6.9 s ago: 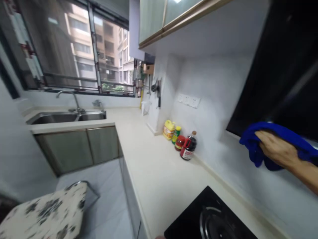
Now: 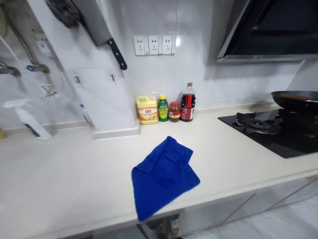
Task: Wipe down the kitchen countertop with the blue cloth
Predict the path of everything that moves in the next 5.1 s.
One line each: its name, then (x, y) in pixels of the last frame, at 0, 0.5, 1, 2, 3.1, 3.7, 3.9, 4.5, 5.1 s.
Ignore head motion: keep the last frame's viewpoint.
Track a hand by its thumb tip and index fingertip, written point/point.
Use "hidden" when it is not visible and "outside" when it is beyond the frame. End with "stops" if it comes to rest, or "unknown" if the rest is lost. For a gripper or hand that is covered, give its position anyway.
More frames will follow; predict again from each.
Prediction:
blue cloth: (164, 177) (164, 177) (161, 176) (184, 135) (248, 160) (191, 134) (178, 139) (175, 183) (152, 147)

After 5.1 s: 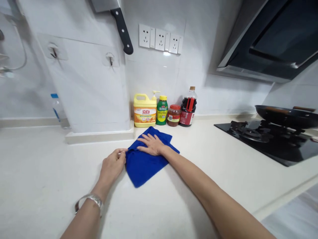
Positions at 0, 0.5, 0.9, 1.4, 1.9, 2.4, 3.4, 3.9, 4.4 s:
blue cloth: (149, 156) (203, 145) (223, 174) (147, 236) (108, 185) (157, 173) (37, 232) (123, 170) (166, 181)
left hand: (124, 151)/(127, 152) (124, 153)/(128, 154) (127, 157)/(132, 158) (92, 176)/(95, 187) (49, 188)/(61, 197) (28, 195)/(50, 189) outside (20, 198)/(36, 197) (80, 189)/(91, 189)
right hand: (136, 148)/(137, 140) (194, 139)/(194, 134) (211, 163)/(210, 152) outside/(125, 196) (85, 178)/(97, 160) (144, 164)/(147, 152) outside (110, 160)/(116, 149) (166, 168)/(170, 152)

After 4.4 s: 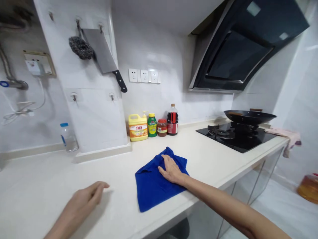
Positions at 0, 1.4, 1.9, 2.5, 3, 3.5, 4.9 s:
blue cloth: (160, 178) (164, 177) (164, 176) (162, 183) (186, 166) (149, 178) (195, 176)
left hand: (102, 186)/(106, 189) (165, 188)/(167, 182) (162, 169)/(162, 175) (135, 162)/(135, 170) (126, 172)/(128, 177) (124, 171)/(127, 171) (183, 192)/(190, 187)
right hand: (159, 168)/(161, 156) (185, 158)/(182, 156) (187, 154)/(185, 155) (163, 175)/(158, 166) (175, 168)/(177, 156) (140, 183)/(136, 167) (183, 186)/(181, 169)

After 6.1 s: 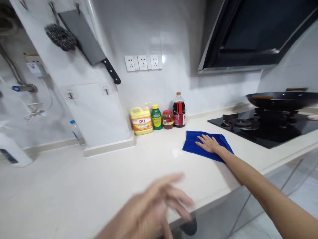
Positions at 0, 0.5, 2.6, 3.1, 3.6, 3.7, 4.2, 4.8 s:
blue cloth: (208, 146) (219, 168) (234, 159) (221, 138) (175, 145) (167, 151) (180, 180) (226, 146)
left hand: (158, 184)/(172, 167) (122, 163)/(128, 161) unknown
right hand: (197, 143)/(198, 137) (204, 166)/(204, 154) (222, 155)/(227, 145) (209, 133)/(218, 130) (165, 144)/(170, 137) (157, 150)/(161, 141) (171, 193)/(166, 168) (215, 141)/(220, 135)

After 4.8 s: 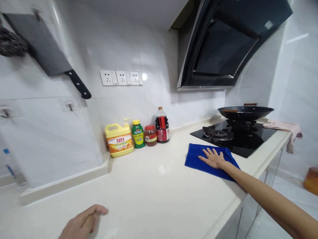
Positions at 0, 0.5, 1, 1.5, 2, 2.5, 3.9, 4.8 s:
blue cloth: (211, 161) (198, 149) (177, 156) (136, 178) (141, 229) (173, 170) (132, 236) (129, 208)
right hand: (200, 157)/(204, 150) (188, 146)/(193, 142) (166, 155)/(172, 148) (121, 180)/(131, 167) outside/(121, 215) (162, 169)/(165, 159) outside/(109, 221) (109, 213)/(121, 188)

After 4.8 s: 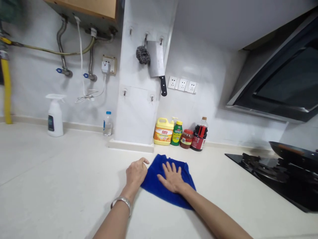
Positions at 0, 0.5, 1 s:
blue cloth: (168, 181) (149, 190) (139, 186)
left hand: (141, 164)/(147, 163) (147, 168)/(152, 165) (140, 170)/(137, 162)
right hand: (157, 175)/(163, 164) (160, 178)/(156, 170) (189, 166)/(184, 168)

